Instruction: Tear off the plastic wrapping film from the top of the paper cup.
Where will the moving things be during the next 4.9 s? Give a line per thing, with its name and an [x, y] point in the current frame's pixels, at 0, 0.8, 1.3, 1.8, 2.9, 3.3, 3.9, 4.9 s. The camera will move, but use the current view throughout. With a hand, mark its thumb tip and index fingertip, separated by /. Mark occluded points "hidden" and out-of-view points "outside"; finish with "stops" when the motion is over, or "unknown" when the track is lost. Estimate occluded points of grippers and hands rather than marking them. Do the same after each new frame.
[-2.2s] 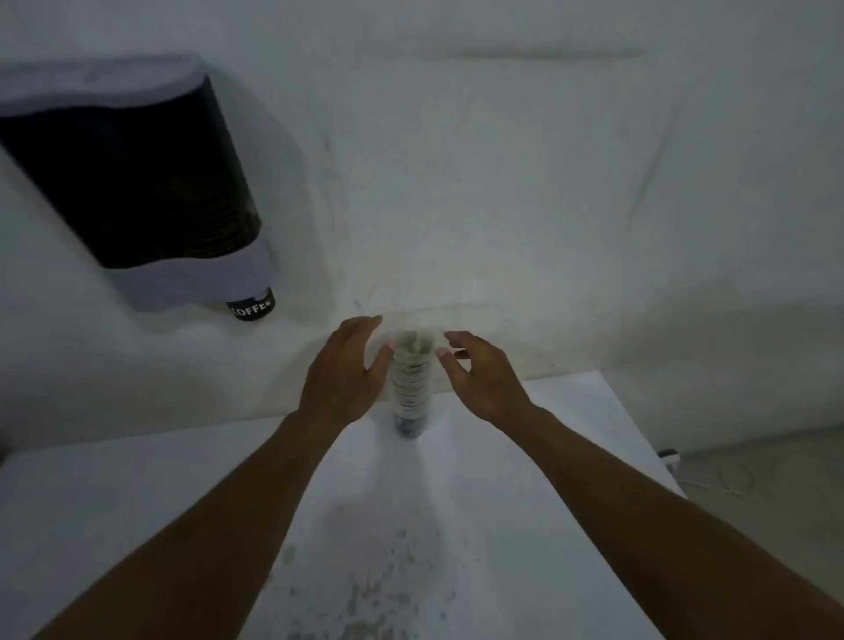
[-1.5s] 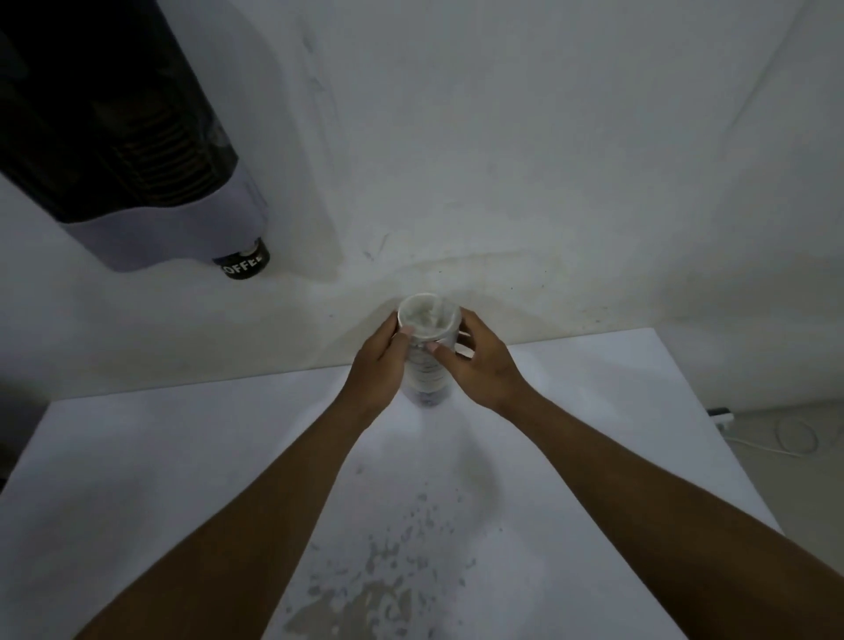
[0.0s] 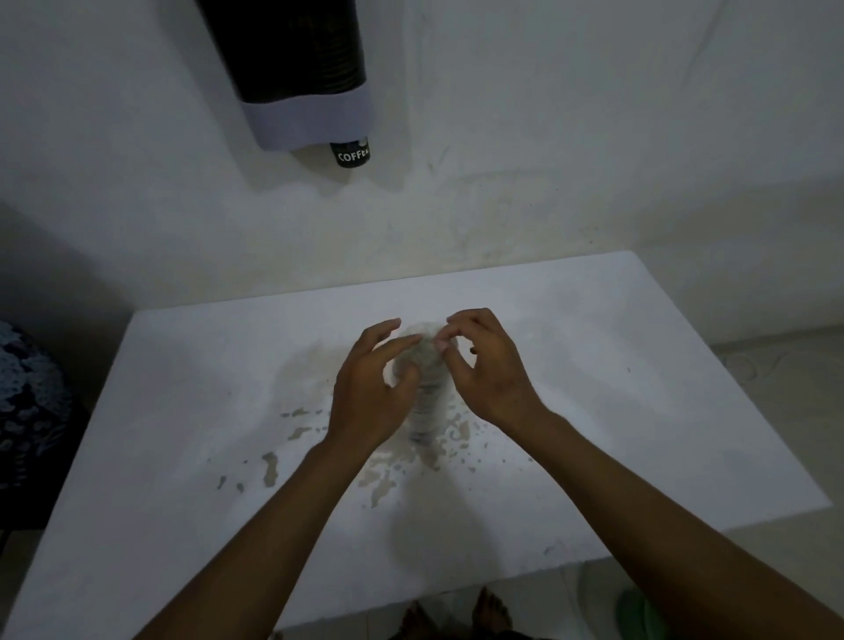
clear plastic wrapping film: [425, 351] [434, 356] [421, 352] [419, 359] [428, 369] [426, 366] [432, 363] [432, 380]
left hand: [414, 359]/[413, 332] [426, 354]/[417, 353] [410, 354]/[394, 374] [386, 348]/[406, 346] [401, 377]/[402, 350] [416, 389]/[398, 368] [400, 378]/[406, 365] [436, 382]/[396, 338]
right hand: [443, 342]/[439, 343] [460, 327]/[449, 342] [440, 331]/[435, 335] [442, 353]/[430, 344] [457, 343]/[445, 356] [452, 354]/[438, 338] [460, 375]/[463, 370] [459, 371]/[459, 382]

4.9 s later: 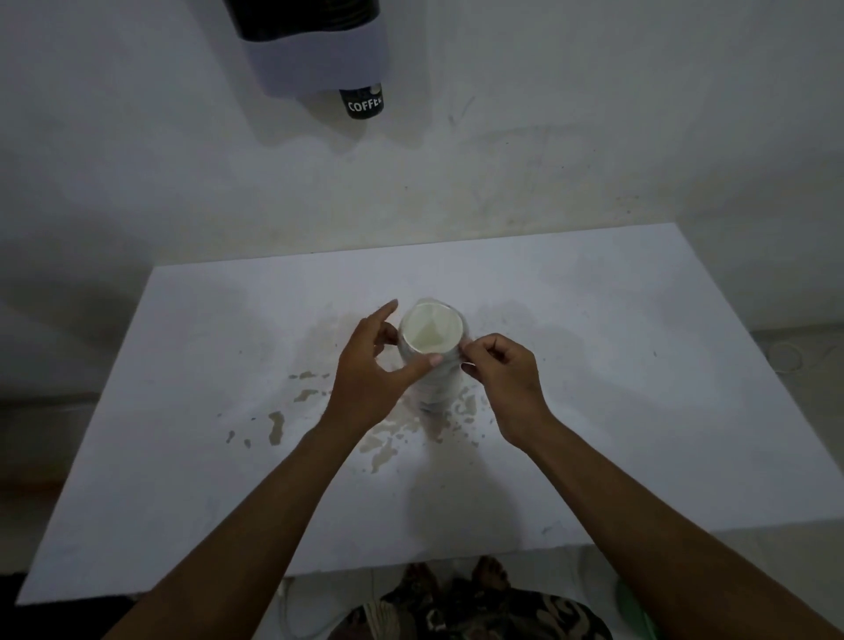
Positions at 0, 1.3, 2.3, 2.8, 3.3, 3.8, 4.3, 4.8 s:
clear plastic wrapping film: [434, 354] [430, 370] [431, 375] [431, 381] [427, 388] [426, 389] [430, 384] [433, 389]
left hand: [437, 356]/[399, 307] [449, 384]/[422, 334] [430, 385]/[412, 345] [397, 359]/[402, 351] [398, 377]/[397, 373] [419, 390]/[405, 361] [453, 384]/[420, 332] [441, 387]/[417, 354]
right hand: [463, 345]/[463, 358] [459, 328]/[444, 324] [463, 343]/[453, 332] [467, 362]/[458, 352] [456, 359]/[453, 348] [460, 358]/[455, 351] [466, 372]/[455, 374] [461, 365]/[455, 362]

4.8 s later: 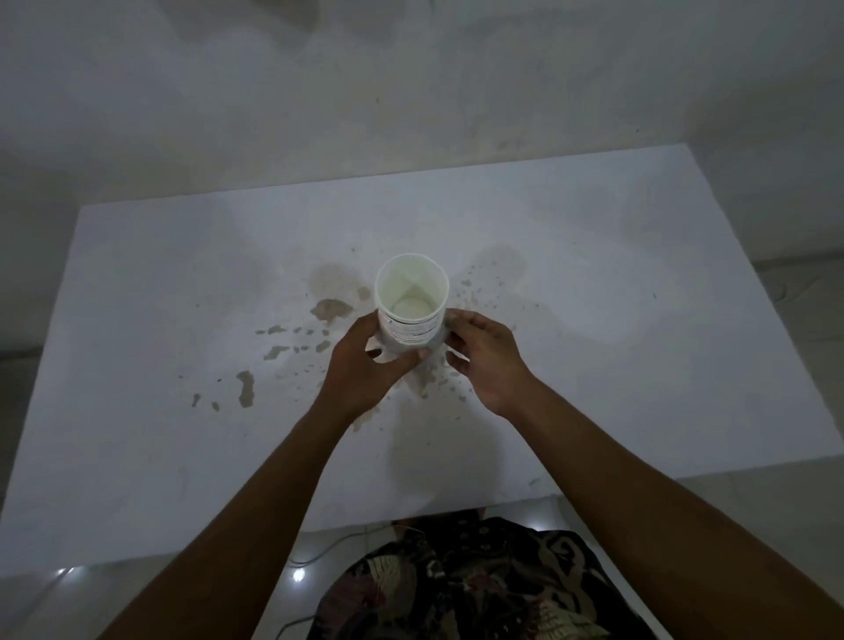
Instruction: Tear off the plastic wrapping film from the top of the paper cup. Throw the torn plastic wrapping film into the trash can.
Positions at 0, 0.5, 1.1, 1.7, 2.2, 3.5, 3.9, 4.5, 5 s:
stack of paper coffee cups: [413, 307] [422, 303] [416, 309] [414, 307] [420, 315] [486, 282] [493, 306] stops
clear plastic wrapping film: [415, 348] [425, 348] [416, 352] [413, 365] [406, 387] [432, 372] [478, 416] [594, 466] [674, 534]
left hand: [424, 347]/[396, 308] [389, 333]/[395, 309] [434, 353]/[408, 309] [431, 354]/[406, 312] [426, 373]/[407, 331] [416, 364]/[426, 356] [491, 419]/[501, 422] [753, 559]/[742, 546] outside
right hand: [446, 320]/[439, 318] [452, 311]/[441, 314] [437, 327]/[433, 291] [422, 349]/[426, 309] [437, 363]/[433, 326] [460, 337]/[501, 293] [520, 429]/[517, 408] [753, 592]/[760, 557] outside

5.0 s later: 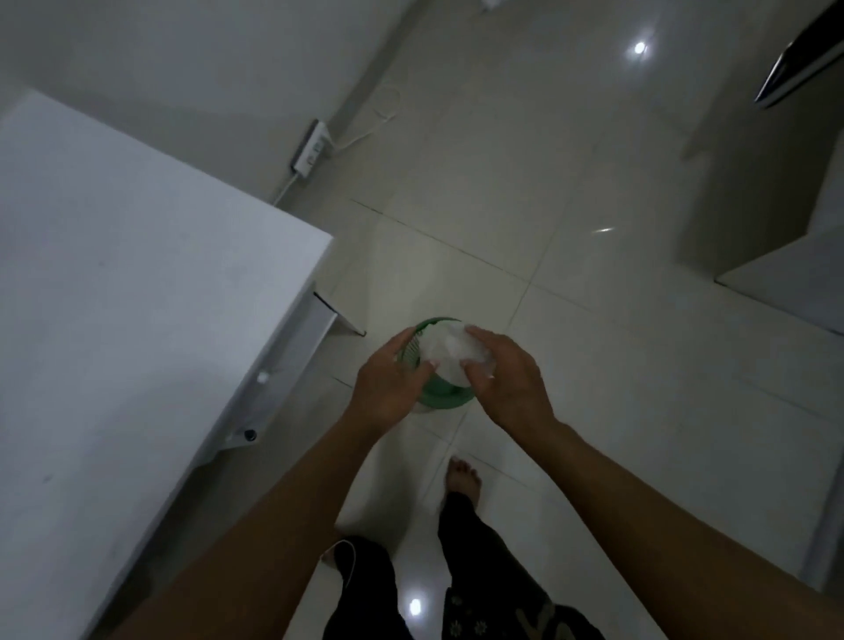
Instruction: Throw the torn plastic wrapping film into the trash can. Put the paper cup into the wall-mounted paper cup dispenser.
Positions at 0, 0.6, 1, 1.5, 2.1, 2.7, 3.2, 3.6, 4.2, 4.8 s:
clear plastic wrapping film: [451, 351] [435, 367] [435, 367] hidden hidden hidden hidden hidden hidden hidden
left hand: [436, 356]/[416, 325] [421, 344]/[412, 316] [134, 291]/[108, 248] outside outside outside outside unknown
right hand: [465, 360]/[469, 326] [464, 330]/[464, 297] [216, 271]/[206, 225] outside outside outside outside unknown

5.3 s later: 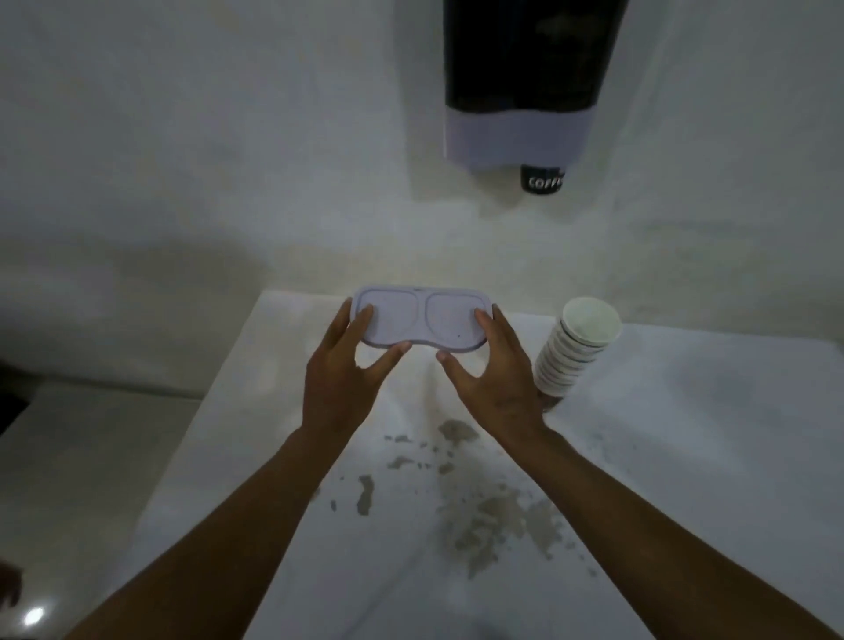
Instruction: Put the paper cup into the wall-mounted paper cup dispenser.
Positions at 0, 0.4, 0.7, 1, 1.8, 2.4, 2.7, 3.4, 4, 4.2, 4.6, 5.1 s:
short stack of paper coffee cups: hidden hidden hidden hidden [586, 329] [598, 323] [602, 326] [671, 212] outside outside outside hidden
lavender dispenser lid: [422, 318] [418, 418] [418, 430] [446, 426] stops
left hand: [405, 346]/[372, 307] [406, 446]/[382, 410] [404, 457]/[383, 426] [445, 423]/[424, 393] [584, 371]/[565, 321] [600, 358]/[570, 317] [603, 362]/[573, 321] [595, 244]/[579, 180] outside outside outside outside
right hand: [440, 352]/[478, 305] [435, 448]/[458, 412] [439, 460]/[458, 427] [468, 424]/[477, 399] [573, 352]/[595, 290] [585, 350]/[610, 289] [588, 351]/[615, 288] [642, 233]/[721, 155] outside outside outside outside

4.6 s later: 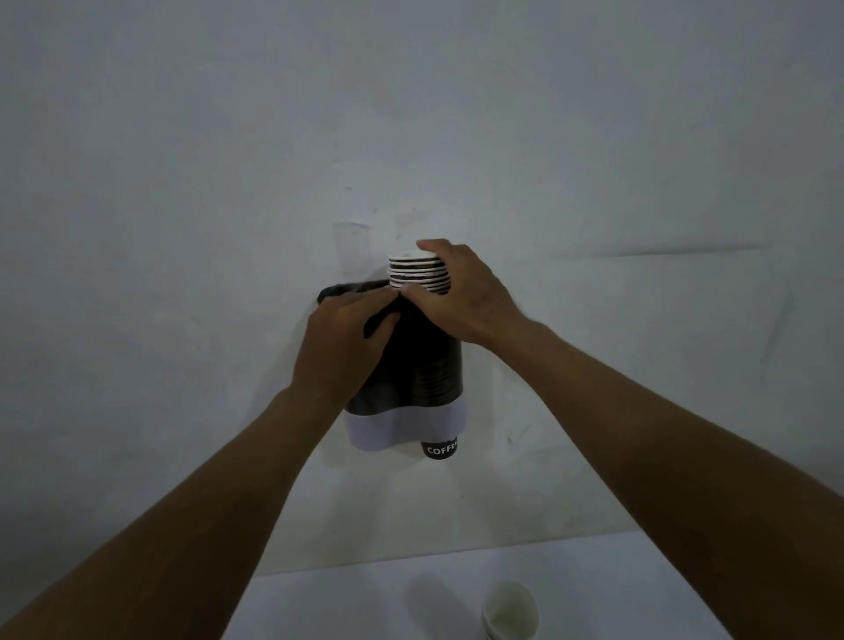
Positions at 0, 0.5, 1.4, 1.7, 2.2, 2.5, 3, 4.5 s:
stack of paper coffee cups: [510, 615] [510, 615] [510, 615] [510, 631] [472, 579] [430, 497] [340, 246] [366, 385]
short stack of paper coffee cups: [418, 276] hidden hidden hidden hidden hidden hidden [423, 328]
left hand: [389, 315]/[393, 292] [390, 316]/[387, 292] outside/[508, 571] [525, 632]/[499, 593] [479, 544]/[430, 513] [459, 492]/[425, 451] [372, 243]/[332, 228] [387, 424]/[334, 376]
right hand: [401, 284]/[419, 242] [415, 291]/[410, 298] [557, 620]/[538, 571] outside/[516, 598] [485, 606]/[480, 556] [447, 521]/[448, 477] [430, 302]/[432, 276] [442, 417]/[468, 367]

